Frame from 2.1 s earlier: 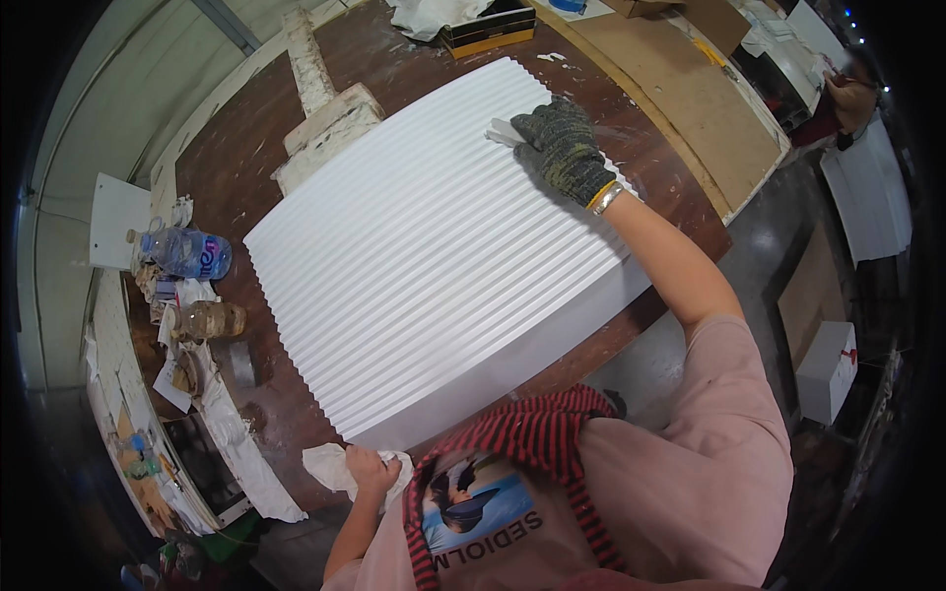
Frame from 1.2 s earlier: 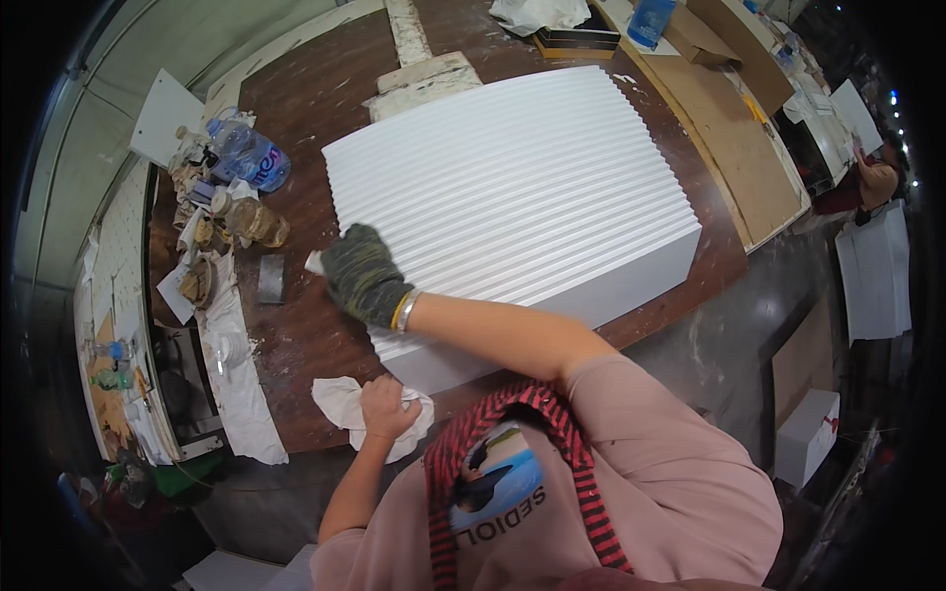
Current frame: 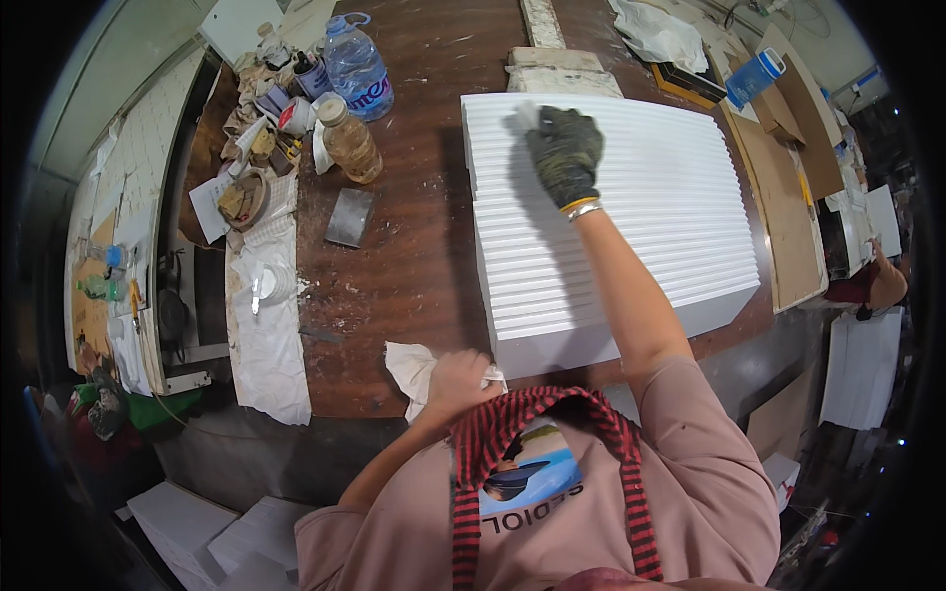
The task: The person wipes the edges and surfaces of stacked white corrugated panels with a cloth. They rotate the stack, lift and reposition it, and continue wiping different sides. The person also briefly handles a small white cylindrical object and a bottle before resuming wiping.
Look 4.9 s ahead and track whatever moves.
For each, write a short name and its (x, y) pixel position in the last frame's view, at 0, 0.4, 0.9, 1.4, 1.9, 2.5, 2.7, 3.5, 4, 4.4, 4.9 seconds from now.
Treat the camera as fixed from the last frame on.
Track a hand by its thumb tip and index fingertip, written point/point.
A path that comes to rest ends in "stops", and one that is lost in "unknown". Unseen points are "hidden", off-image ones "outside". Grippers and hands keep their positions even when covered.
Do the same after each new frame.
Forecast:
small white sanding block: (529, 115) (508, 115) (456, 97) (495, 95) (695, 105) (426, 130) (480, 136) (516, 114) (540, 101) (457, 129) (656, 116)
crumpled white cloth: (421, 375) (419, 373) (415, 376) (406, 379) (390, 382) (393, 378) (399, 377) (402, 377) (404, 376) (403, 378) (397, 380)
left hand: (496, 381)/(482, 369) (496, 382)/(483, 370) (495, 388)/(482, 372) (482, 390)/(469, 378) (463, 395)/(448, 384) (466, 390)/(451, 373) (470, 389)/(456, 376) (473, 389)/(460, 380) (477, 387)/(465, 376) (474, 387)/(460, 380) (466, 393)/(455, 379)
right hand: (521, 136)/(528, 122) (509, 129)/(517, 124) (471, 104)/(476, 100) (515, 104)/(520, 100) (697, 113)/(702, 114) (436, 146)/(437, 141) (494, 138)/(493, 136) (523, 145)/(507, 133) (547, 109)/(539, 108) (472, 145)/(474, 136) (660, 122)/(662, 123)

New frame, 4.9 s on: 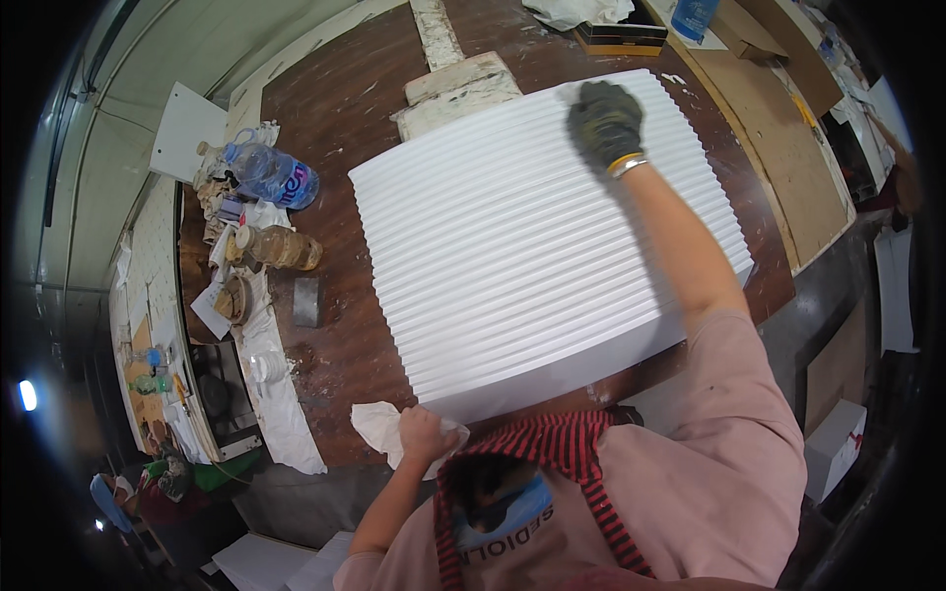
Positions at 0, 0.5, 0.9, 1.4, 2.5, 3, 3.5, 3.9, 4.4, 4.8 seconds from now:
small white sanding block: (572, 96) (526, 96) (660, 63) (518, 98) (366, 217) (387, 233) (411, 252) (432, 268) (714, 160) (582, 183)
crumpled white cloth: (387, 428) (382, 430) (382, 431) (387, 427) (382, 411) (438, 408) (437, 405) (384, 408) (393, 439) (394, 442)
left hand: (455, 430)/(441, 419) (447, 435)/(434, 424) (450, 434)/(436, 421) (455, 429)/(439, 421) (453, 415)/(443, 408) (441, 399)/(433, 390) (441, 396)/(434, 387) (441, 409)/(438, 400) (437, 416)/(424, 408) (430, 418)/(417, 412)
right hand: (578, 102)/(583, 101) (552, 103)/(549, 97) (653, 66)/(663, 65) (517, 105)/(529, 104) (374, 233)/(384, 226) (462, 235)/(471, 232) (472, 253)/(482, 255) (431, 281)/(450, 281) (713, 157)/(715, 171) (598, 187)/(608, 187)

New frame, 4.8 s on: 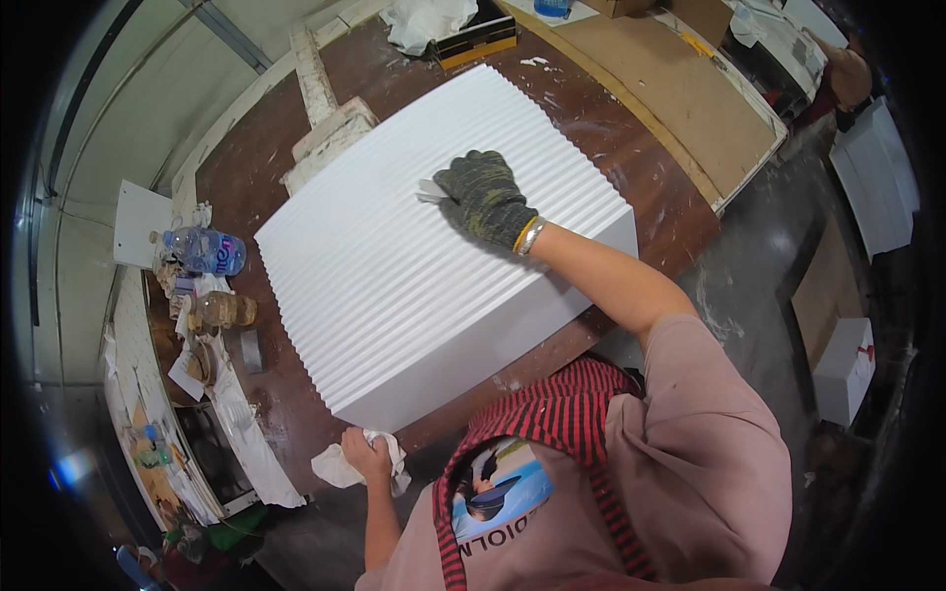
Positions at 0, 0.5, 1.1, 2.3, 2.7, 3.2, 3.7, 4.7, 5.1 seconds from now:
small white sanding block: (432, 191) (464, 133) (535, 82) (476, 218) (465, 231) (426, 150) (477, 105) (525, 118) (551, 156)
crumpled white cloth: (346, 462) (345, 465) (344, 465) (401, 329) stops
left hand: (377, 437)/(365, 433) (379, 441)/(365, 440) (381, 445)/(366, 440) (417, 287)/(429, 241) (458, 242)/(467, 195) (411, 163)/(416, 139) (460, 111)/(467, 95) (503, 122)/(509, 109) (525, 146)/(544, 133)
right hand: (445, 189)/(461, 186) (470, 128)/(488, 125) (536, 91)/(529, 73) (496, 220)/(476, 185) (506, 247)/(486, 218) (616, 222)/(622, 214) (620, 242)/(616, 235) stops

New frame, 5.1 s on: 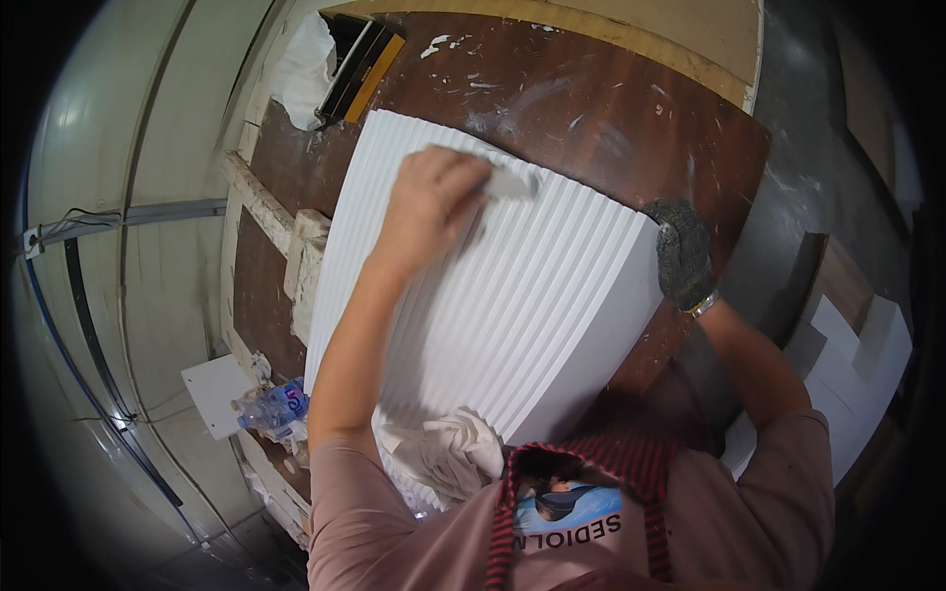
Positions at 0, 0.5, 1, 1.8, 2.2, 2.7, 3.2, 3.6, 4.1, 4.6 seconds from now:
small white sanding block: (510, 183) (542, 149) (605, 170) (629, 176) (514, 352) (405, 316) (475, 107) (386, 302) (376, 453) (481, 231)
crumpled white cloth: (448, 452) (448, 452) (448, 452) (448, 452) (448, 452) (448, 452) (450, 438) (668, 240) (677, 196) (669, 213)
left hand: (472, 191)/(482, 164) (511, 161)/(524, 135) (563, 174)/(588, 146) (597, 188)/(609, 158) (480, 352)/(500, 331) (387, 328)/(387, 303) (452, 120)/(457, 90) (368, 310)/(367, 290) (365, 460)/(360, 449) (451, 236)/(460, 213)
right hand: (661, 227)/(648, 217) (657, 225)/(648, 215) (646, 228)/(642, 216) (648, 224)/(643, 215) (650, 217)/(643, 207) (476, 465)/(441, 439) (465, 453)/(453, 435) (676, 262)/(678, 222) (669, 235)/(686, 207) (658, 253)/(680, 221)

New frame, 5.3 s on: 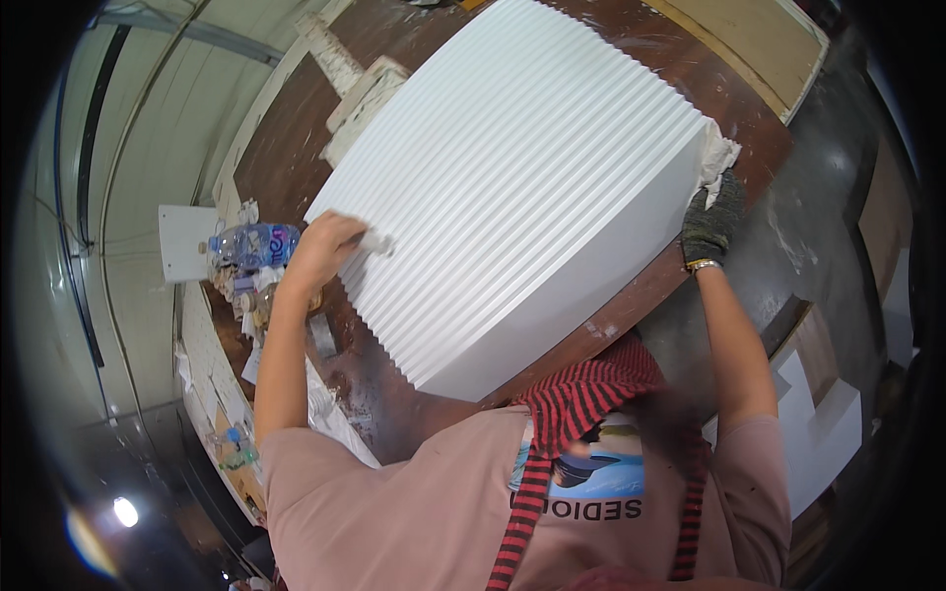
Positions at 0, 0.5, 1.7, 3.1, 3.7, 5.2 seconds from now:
small white sanding block: (375, 242) (446, 156) (454, 124) (562, 31) (323, 296) (483, 59)
crumpled white cloth: (715, 158) (722, 158) (724, 162) (715, 172) (718, 151) (684, 135)
left hand: (353, 247)/(361, 228) (428, 174)/(439, 145) (432, 130)/(450, 115) (543, 32)/(563, 19) (313, 305)/(321, 285) (461, 61)/(484, 42)
right hand: (701, 188)/(723, 171) (708, 187)/(727, 170) (709, 190)/(728, 175) (701, 203)/(723, 188) (704, 181)/(727, 162) (670, 162)/(692, 131)

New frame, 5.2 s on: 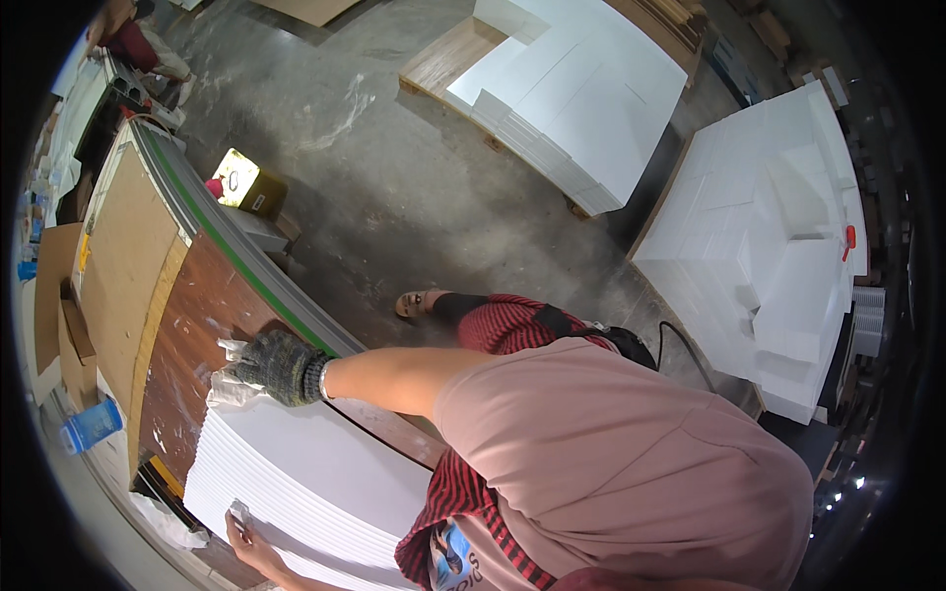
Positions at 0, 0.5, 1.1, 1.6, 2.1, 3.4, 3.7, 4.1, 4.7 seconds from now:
small white sanding block: (239, 513) (239, 513) (250, 512) (260, 516) (298, 541) outside (393, 536) (200, 398) (422, 538)
crumpled white cloth: (234, 383) (233, 383) (232, 383) (231, 382) (230, 381) (236, 344) (240, 348) (248, 360) (234, 340)
left hand: (247, 529)/(226, 514) (245, 530)/(226, 516) (255, 530)/(236, 516) (263, 533)/(245, 520) (304, 553)/(284, 541) outside (396, 548)/(378, 537) (204, 416)/(189, 396) (425, 550)/(409, 541)
right hand: (262, 384)/(228, 371) (261, 381)/(230, 372) (261, 384)/(227, 371) (258, 382)/(225, 369) (260, 377)/(227, 373) (265, 354)/(242, 335) (271, 357)/(243, 339) (279, 367)/(251, 350) (262, 348)/(232, 325)

